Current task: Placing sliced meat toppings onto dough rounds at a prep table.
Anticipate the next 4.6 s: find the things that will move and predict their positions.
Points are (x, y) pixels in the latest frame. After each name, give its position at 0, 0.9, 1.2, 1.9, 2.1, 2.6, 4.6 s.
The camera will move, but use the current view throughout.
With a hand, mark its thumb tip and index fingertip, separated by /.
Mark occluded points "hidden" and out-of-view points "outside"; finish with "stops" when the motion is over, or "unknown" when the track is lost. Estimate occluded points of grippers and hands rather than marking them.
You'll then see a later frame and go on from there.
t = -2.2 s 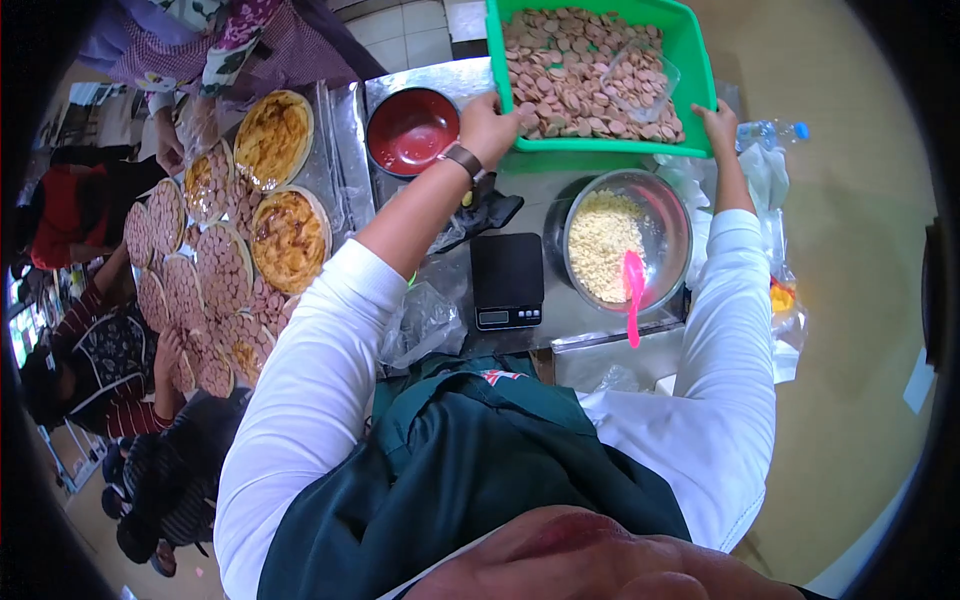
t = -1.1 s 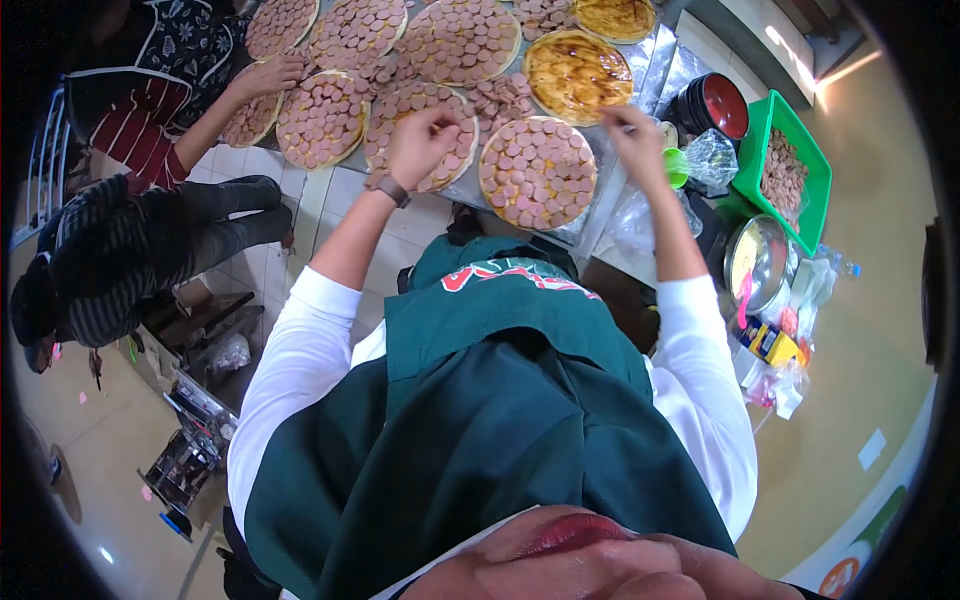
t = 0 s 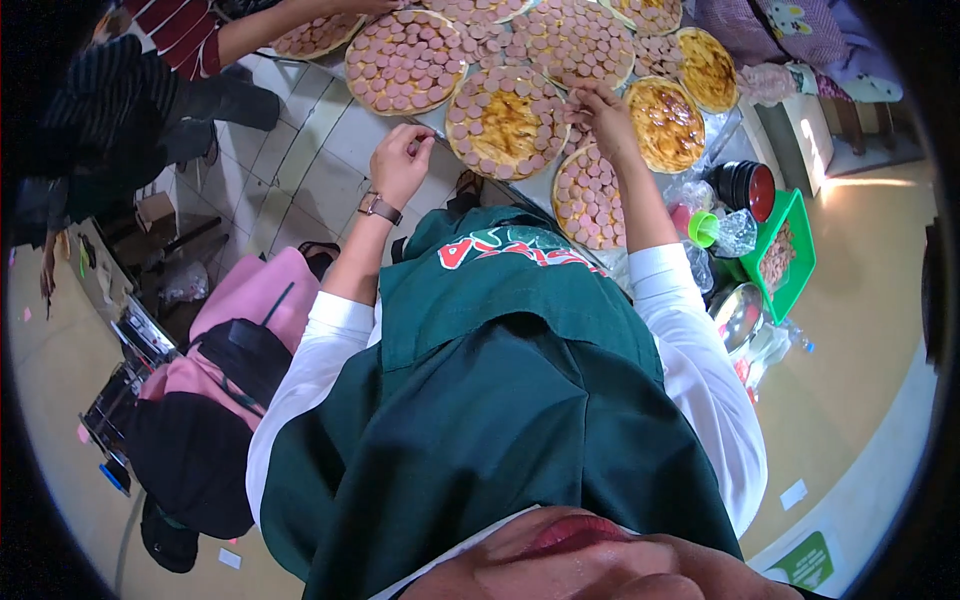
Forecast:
round pink sausage slice: (574, 99) (488, 140) (520, 127) hidden hidden hidden hidden
round pink sausage slice: hidden hidden hidden (561, 124) (530, 142) (527, 143) hidden
left hand: (431, 140)/(429, 136) (442, 168)/(444, 161) (456, 171)/(461, 160) (486, 157)/(487, 143) (490, 156)/(488, 148) (486, 155)/(488, 148) (466, 161)/(486, 154)
right hand: (578, 95)/(568, 87) (492, 149)/(494, 140) (525, 130)/(528, 121) (570, 123)/(563, 115) (535, 148)/(531, 138) (532, 150)/(533, 140) (588, 128)/(588, 122)

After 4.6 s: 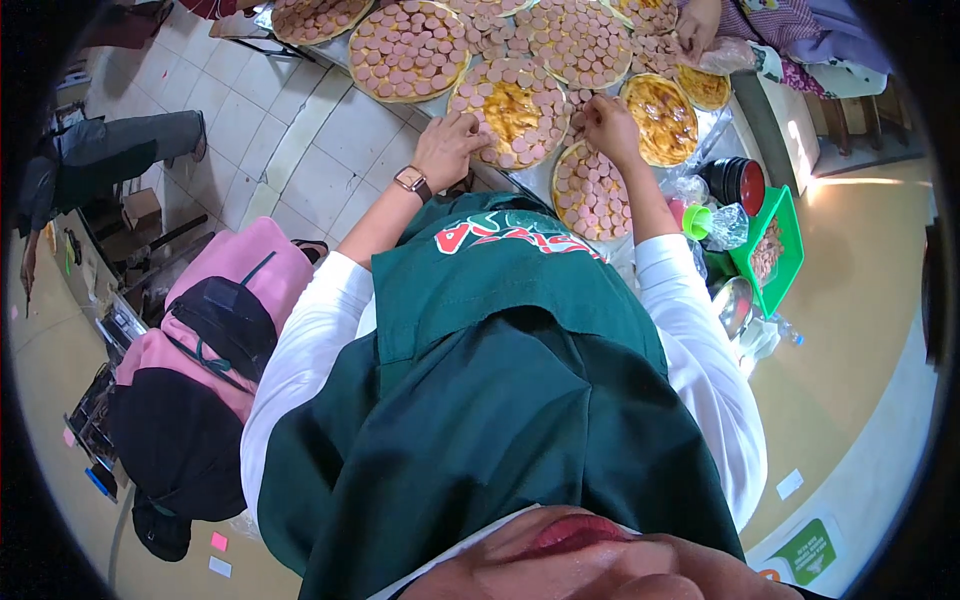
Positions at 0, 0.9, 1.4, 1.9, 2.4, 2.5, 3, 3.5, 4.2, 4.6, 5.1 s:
round pink sausage slice: hidden hidden (580, 120) (511, 141) (515, 144) (515, 144) hidden hidden hidden hidden hidden
round pink sausage slice: hidden hidden hidden hidden hidden hidden (602, 102) (512, 90) (510, 90) (510, 90) hidden
left hand: (467, 147)/(487, 140) (461, 145)/(485, 135) (402, 139)/(411, 127) (376, 225)/(378, 223) (412, 159)/(417, 146) (443, 154)/(450, 138) (486, 163)/(488, 146) (387, 189)/(384, 176) (373, 281)/(383, 231) (375, 308)/(391, 245) (389, 308)/(389, 242)
right hand: (586, 118)/(587, 112) (583, 129)/(578, 113) (584, 119)/(583, 112) (510, 142)/(510, 136) (553, 121)/(556, 112) (590, 112)/(596, 103) (610, 101)/(602, 94) (511, 94)/(506, 83) (525, 100)/(524, 94) (532, 110)/(531, 101) (538, 106)/(537, 104)

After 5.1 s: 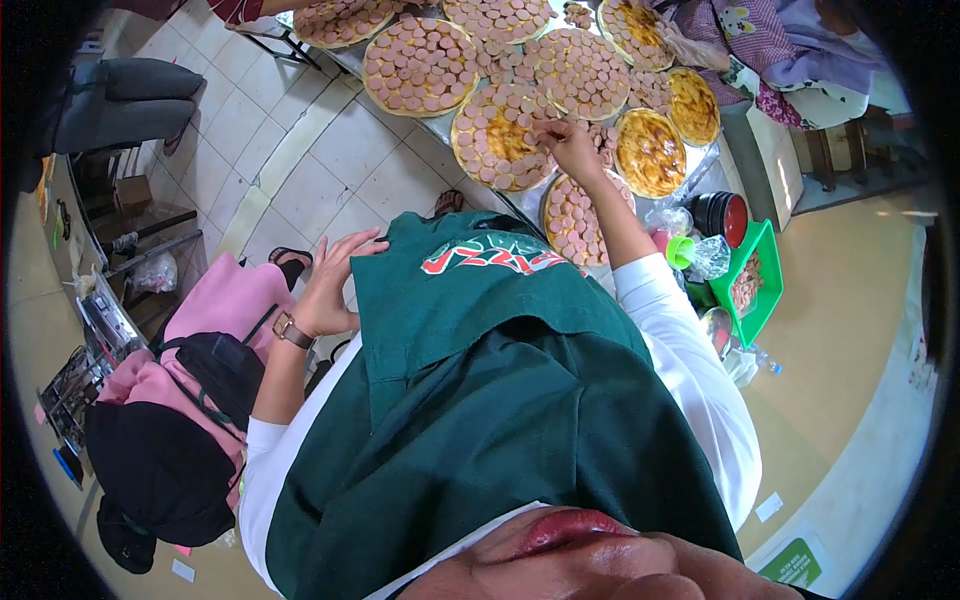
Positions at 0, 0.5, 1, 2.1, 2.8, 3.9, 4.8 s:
round pink sausage slice: hidden hidden hidden (542, 115) (499, 126) hidden hidden
round pink sausage slice: hidden hidden hidden hidden hidden (606, 134) (501, 133)
left hand: (380, 315)/(387, 249) (379, 309)/(369, 263) (382, 310)/(371, 246) (384, 305)/(383, 226) unknown
right hand: (539, 132)/(538, 131) (531, 132)/(534, 124) (529, 142)/(536, 136) (543, 119)/(542, 113) (497, 129)/(502, 122) (614, 133)/(609, 126) (498, 144)/(500, 132)

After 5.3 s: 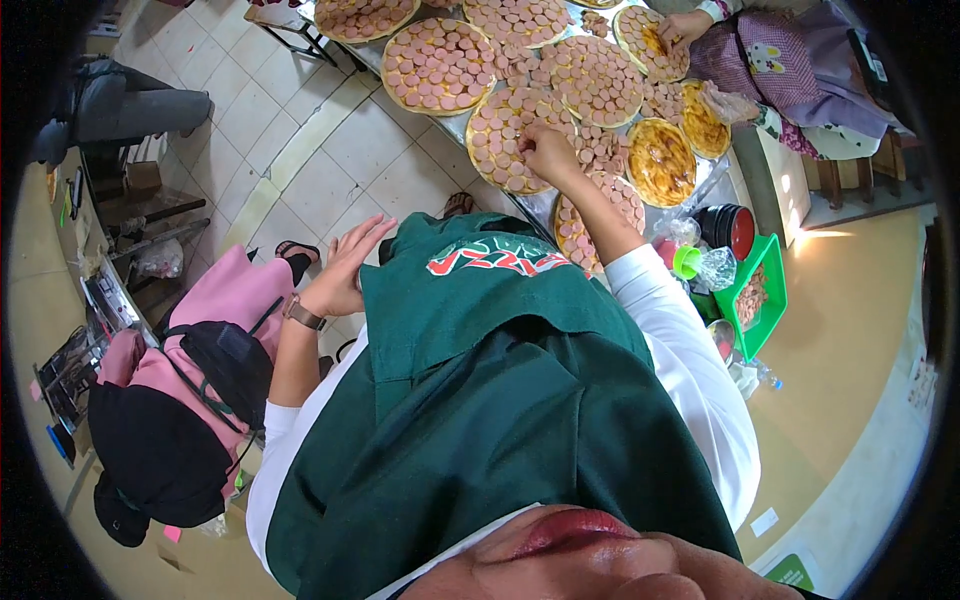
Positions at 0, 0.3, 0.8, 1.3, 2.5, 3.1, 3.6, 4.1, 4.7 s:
round pink sausage slice: hidden hidden (609, 145) (523, 125) hidden hidden hidden hidden hidden
right hand: (524, 154)/(523, 149) (533, 152)/(533, 149) (606, 145)/(611, 142) (522, 138)/(520, 129) (537, 137)/(524, 120) (551, 154)/(539, 138) (550, 147)/(543, 134) (613, 143)/(611, 132) (609, 160)/(607, 149)

